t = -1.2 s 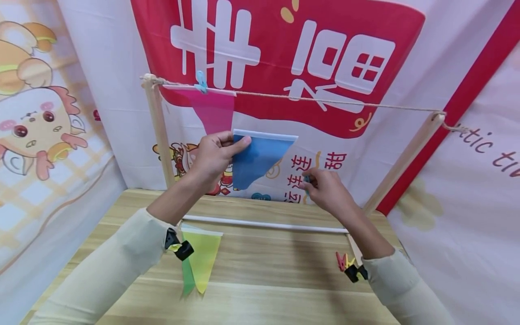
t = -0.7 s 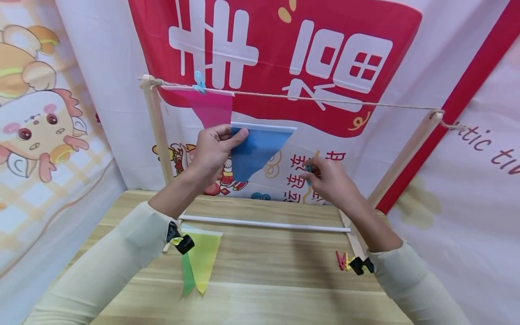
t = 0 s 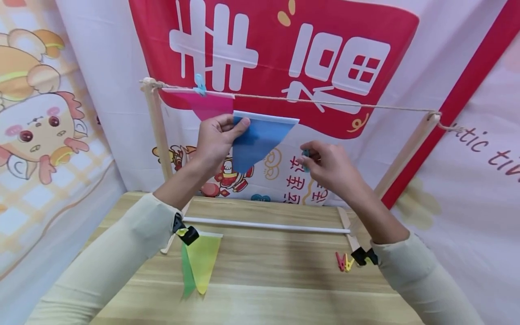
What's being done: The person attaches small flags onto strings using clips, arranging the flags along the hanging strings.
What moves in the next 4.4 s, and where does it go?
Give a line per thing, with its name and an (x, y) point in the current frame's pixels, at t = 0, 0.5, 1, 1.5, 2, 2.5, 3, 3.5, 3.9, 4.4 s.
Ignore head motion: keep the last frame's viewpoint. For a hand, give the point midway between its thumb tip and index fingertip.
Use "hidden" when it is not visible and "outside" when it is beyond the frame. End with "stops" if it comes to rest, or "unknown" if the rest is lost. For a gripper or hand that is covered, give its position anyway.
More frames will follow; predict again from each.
blue triangular flag: (258, 136) (258, 129) (260, 123) stops
light blue clothes peg: (306, 158) (304, 149) (302, 140) (295, 124) (287, 99) (276, 89) (270, 85) (265, 90) (264, 93) (265, 95)
left hand: (243, 118) (244, 110) (245, 104) stops
right hand: (293, 156) (292, 146) (290, 133) (286, 111) (281, 82) (271, 68) (264, 64) (256, 73) (256, 78) (256, 80)

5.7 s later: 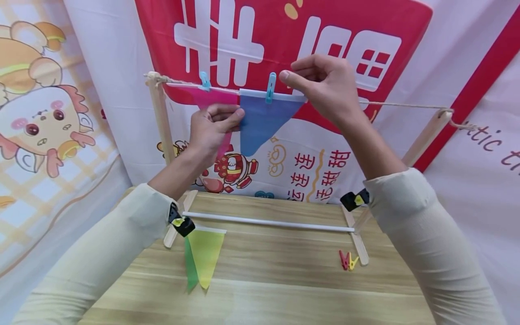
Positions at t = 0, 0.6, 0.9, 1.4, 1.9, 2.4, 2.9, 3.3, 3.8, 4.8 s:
left hand: (237, 107) (232, 112) (232, 115) (230, 118) (231, 123) (234, 132) (233, 139) (233, 145) (235, 155) (232, 168)
right hand: (281, 72) (285, 80) (282, 89) (283, 103) (284, 119) (290, 131) (292, 144) (294, 150) (297, 161) (306, 179)

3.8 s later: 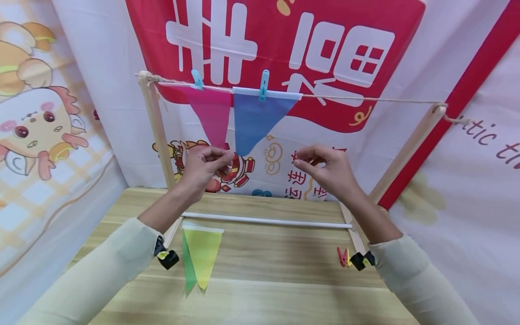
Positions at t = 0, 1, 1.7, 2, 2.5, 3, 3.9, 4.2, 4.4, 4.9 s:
left hand: (229, 154) (227, 168) (225, 179) (223, 185) (221, 195) (215, 202) (207, 215) (203, 220) (201, 224) (198, 228)
right hand: (292, 159) (301, 177) (307, 192) (309, 199) (311, 214) (321, 224) (333, 242) (335, 248) (334, 253) (330, 254)

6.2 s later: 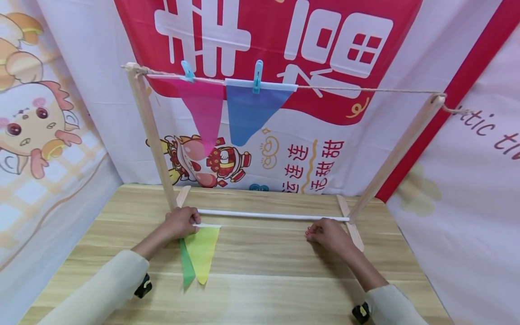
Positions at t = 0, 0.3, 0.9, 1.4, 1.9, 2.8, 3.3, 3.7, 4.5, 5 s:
yellow triangular flag: (202, 248) (202, 248) (203, 250) (202, 252) (205, 253) (216, 244) (226, 235) (233, 227) (248, 215) (259, 204)
red clothes peg: (309, 232) (305, 229) (305, 220) (303, 221) (305, 220) (311, 222) (314, 225) (314, 223) (315, 210) (316, 195)
left hand: (196, 227) (195, 226) (198, 226) (199, 228) (198, 230) (207, 220) (213, 213) (217, 205) (227, 193) (234, 182)
right hand: (303, 235) (300, 231) (297, 225) (297, 226) (298, 224) (301, 222) (301, 218) (302, 215) (306, 204) (306, 189)

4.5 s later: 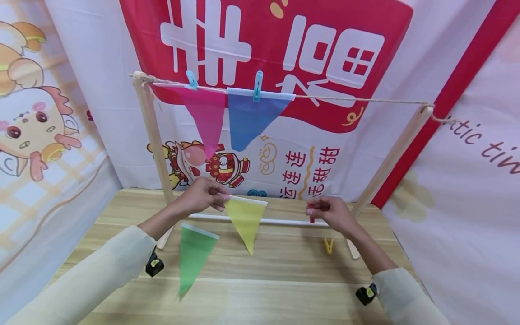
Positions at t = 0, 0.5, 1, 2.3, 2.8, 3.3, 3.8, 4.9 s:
yellow triangular flag: (247, 218) (258, 207) (267, 198) (286, 184) (287, 175) (291, 167) (293, 164) (306, 153)
red clothes peg: (312, 214) (314, 199) (314, 189) (322, 169) (322, 163) (327, 156) (328, 151) (340, 138)
left hand: (226, 197) (234, 186) (243, 178) (259, 164) (259, 154) (263, 146) (266, 142) (277, 127)
right hand: (303, 208) (304, 194) (305, 185) (312, 163) (314, 156) (317, 149) (319, 144) (333, 127)

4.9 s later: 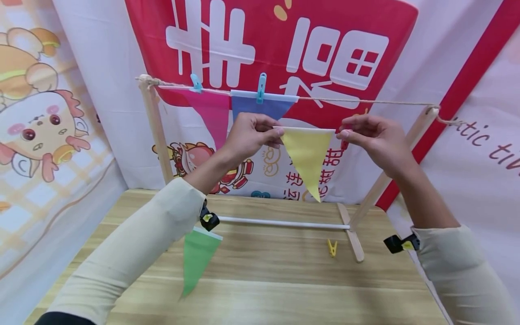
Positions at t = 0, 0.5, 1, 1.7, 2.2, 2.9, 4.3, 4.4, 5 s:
yellow triangular flag: (309, 154) (313, 150) (321, 151) (325, 143) (328, 135) (331, 131) stops
red clothes peg: (344, 139) (347, 130) (342, 120) (335, 96) (331, 88) (328, 86) (327, 97) stops
left hand: (281, 129) (284, 124) (291, 125) (296, 114) (296, 104) (301, 102) (300, 99) stops
right hand: (336, 128) (340, 116) (334, 103) (330, 77) (329, 69) (325, 67) (318, 82) stops

